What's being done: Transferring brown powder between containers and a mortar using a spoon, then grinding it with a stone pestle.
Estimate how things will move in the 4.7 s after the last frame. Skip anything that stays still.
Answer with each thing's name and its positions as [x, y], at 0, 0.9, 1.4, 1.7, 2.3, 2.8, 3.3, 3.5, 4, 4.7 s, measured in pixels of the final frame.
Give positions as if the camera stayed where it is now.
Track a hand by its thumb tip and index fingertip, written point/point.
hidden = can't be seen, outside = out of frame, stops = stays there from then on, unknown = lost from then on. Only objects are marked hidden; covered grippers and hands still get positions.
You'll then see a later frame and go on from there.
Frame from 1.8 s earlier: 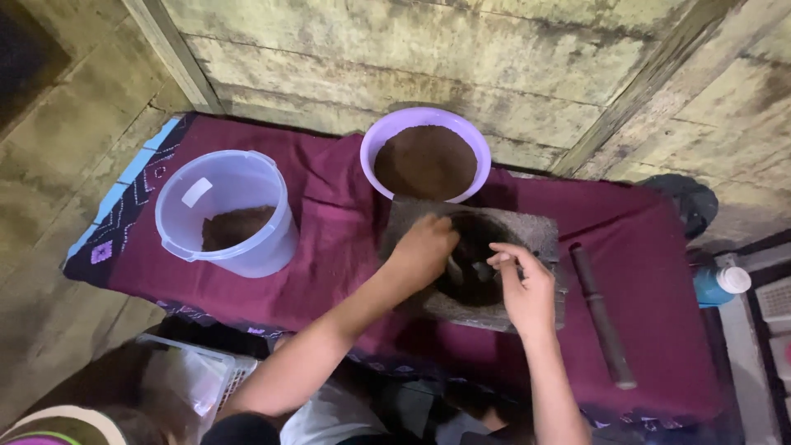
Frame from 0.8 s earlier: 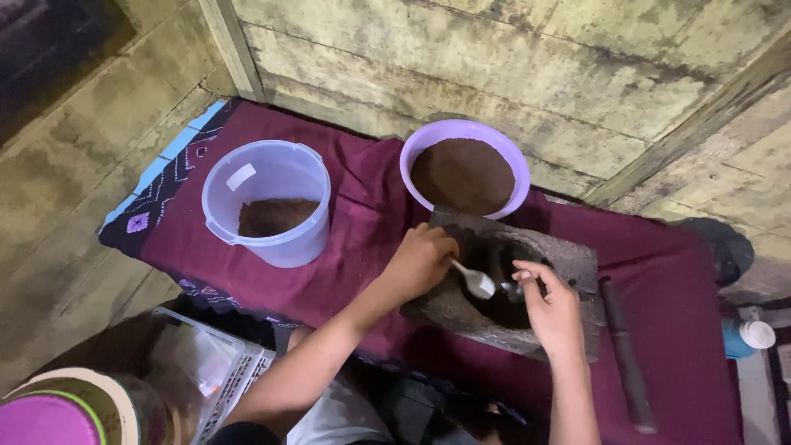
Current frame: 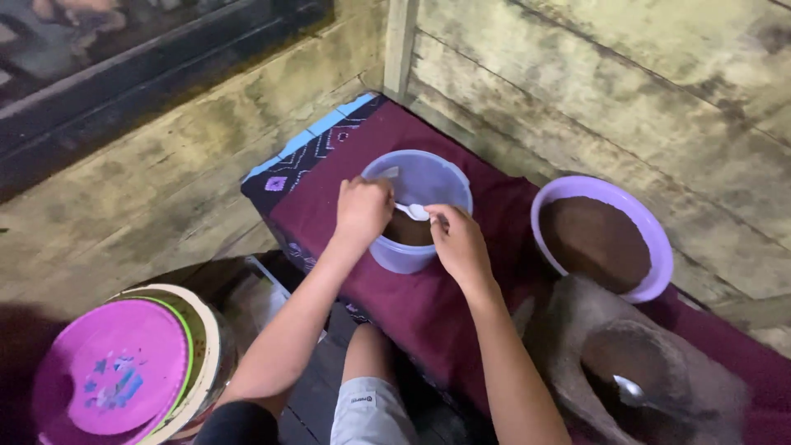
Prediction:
white plastic spoon: [412, 210] [391, 234] stops
metal spoon: [645, 397] [645, 397] [653, 400] [647, 376] [637, 336] hidden hidden hidden [603, 383] [614, 375]
rectangular block mortar: [633, 377] [633, 377] [633, 377] [633, 377] [612, 374] [602, 383] stops
left hand: [388, 199]/[387, 199] [531, 259]/[520, 269] [624, 352]/[614, 348] [651, 398]/[667, 373] [630, 348]/[632, 341] [626, 358]/[623, 351] [613, 395]/[627, 387] [616, 388]/[612, 385] [588, 386]/[593, 385] [606, 359]/[602, 363]
right hand: [435, 219]/[425, 208] [577, 303]/[569, 281] [707, 430]/[711, 424] [697, 394]/[707, 389] [701, 368]/[726, 348] [686, 386]/[708, 369] [673, 389]/[710, 376] stops

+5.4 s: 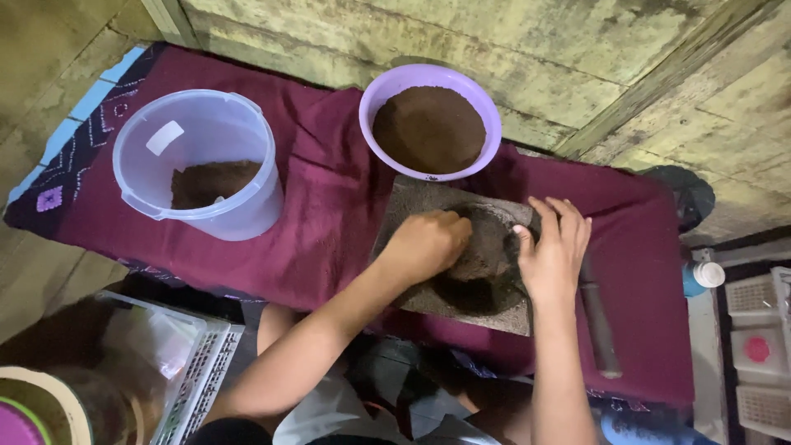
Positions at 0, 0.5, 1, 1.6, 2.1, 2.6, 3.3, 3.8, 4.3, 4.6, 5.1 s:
metal spoon: hidden hidden hidden hidden hidden [469, 247] [469, 262] [469, 267] [472, 254] hidden hidden
left hand: [461, 233]/[457, 239] [461, 241]/[453, 249] [461, 245]/[451, 249] [460, 252]/[448, 257] [464, 240]/[447, 246] [461, 223]/[452, 234] [468, 237]/[461, 244] [472, 248]/[464, 255] [470, 254]/[466, 254] [466, 243]/[462, 245] [467, 243]/[468, 243]
right hand: [515, 229]/[534, 201] [522, 230]/[528, 208] [520, 230]/[524, 207] [520, 230]/[524, 209] [524, 230]/[526, 210] [524, 229]/[527, 209] [522, 230]/[526, 211] [521, 229]/[522, 208] stops

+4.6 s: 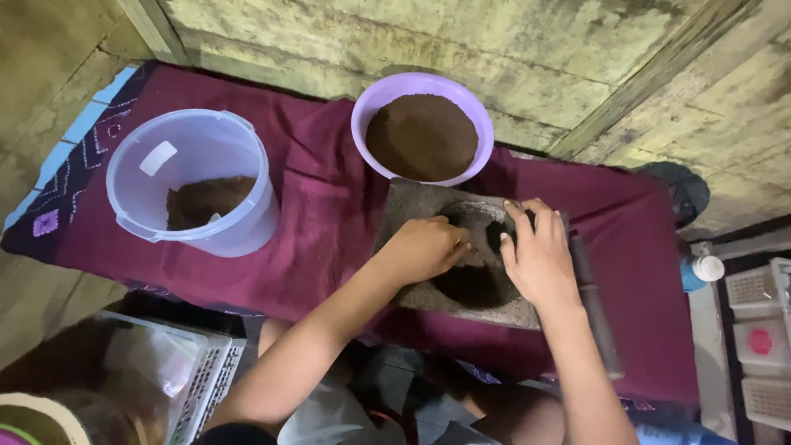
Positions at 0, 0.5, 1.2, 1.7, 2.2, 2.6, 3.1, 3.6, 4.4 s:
left hand: [458, 250]/[455, 252] [459, 250]/[460, 250] [451, 248]/[450, 251] [449, 239]/[452, 240] [451, 265]/[458, 255] [464, 275]/[460, 275] [444, 266]/[441, 269] [439, 278]/[441, 281] [446, 263]/[443, 263]
right hand: [505, 235]/[509, 204] [505, 245]/[509, 209] [497, 249]/[508, 214] [506, 247]/[509, 217] [496, 247]/[507, 212] [500, 247]/[508, 214] [516, 242]/[510, 213] [521, 243]/[510, 213] [526, 251]/[511, 216]

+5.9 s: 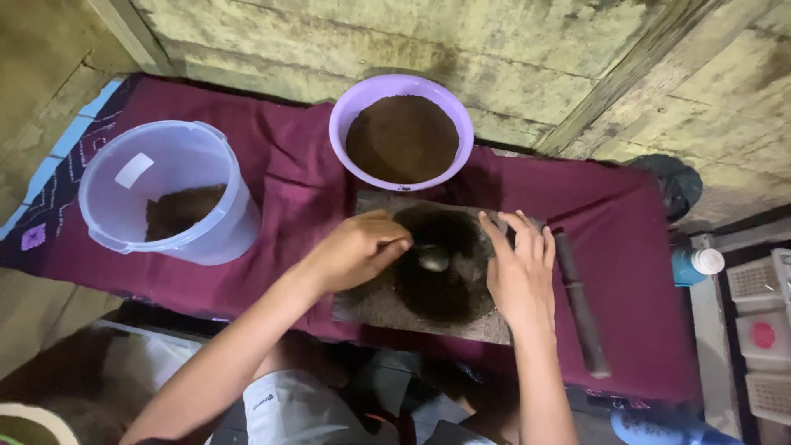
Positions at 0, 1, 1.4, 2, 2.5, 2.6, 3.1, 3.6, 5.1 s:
left hand: [413, 244]/[401, 254] [434, 261]/[424, 274] [427, 281]/[418, 282] [417, 268]/[412, 270] [410, 282]/[401, 289] [426, 288]/[411, 292] [443, 272]/[429, 279] [424, 286]/[420, 292] [436, 270]/[434, 278]

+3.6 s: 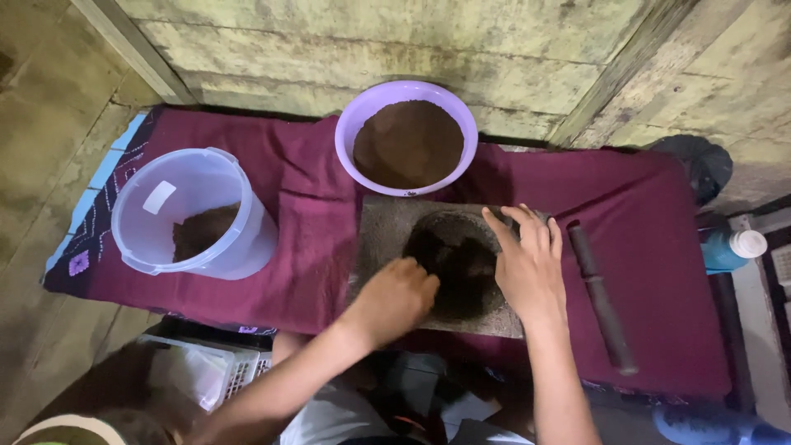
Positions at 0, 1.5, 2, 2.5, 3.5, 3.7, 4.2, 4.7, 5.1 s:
metal spoon: hidden hidden [425, 261] hidden hidden hidden hidden [464, 231] [470, 229]
left hand: [432, 288]/[428, 294] [442, 272]/[440, 280] [410, 269]/[411, 272] [427, 275]/[421, 281] [424, 270]/[412, 273] [430, 262]/[425, 257] [473, 234]/[467, 232] [454, 207]/[467, 195] [444, 204]/[451, 190]
right hand: [510, 252]/[486, 215] [509, 252]/[488, 214] [509, 256]/[488, 217] [508, 258]/[488, 215] [509, 245]/[489, 207] [508, 245]/[488, 206] [504, 236]/[495, 216] [494, 230]/[487, 212] [477, 207]/[480, 203]

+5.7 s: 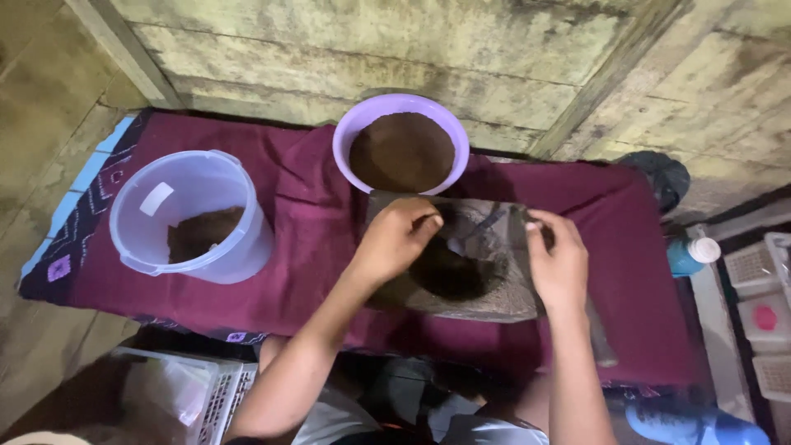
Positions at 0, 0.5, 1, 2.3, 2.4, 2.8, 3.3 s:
long dark stone pestle: [597, 328] [597, 328] [588, 294] [666, 331] [643, 319] [493, 269] [410, 250]
left hand: [439, 219]/[440, 221] [631, 305]/[634, 294] [574, 276]/[558, 276] [634, 282]/[623, 281] [607, 266]/[593, 267] [442, 217]/[469, 210] [332, 220]/[358, 240]
right hand: [533, 227]/[532, 213] [606, 321]/[611, 312] [575, 338]/[602, 327] [669, 382]/[749, 379] [670, 365]/[719, 350] [562, 268]/[576, 241] [494, 228]/[489, 213]

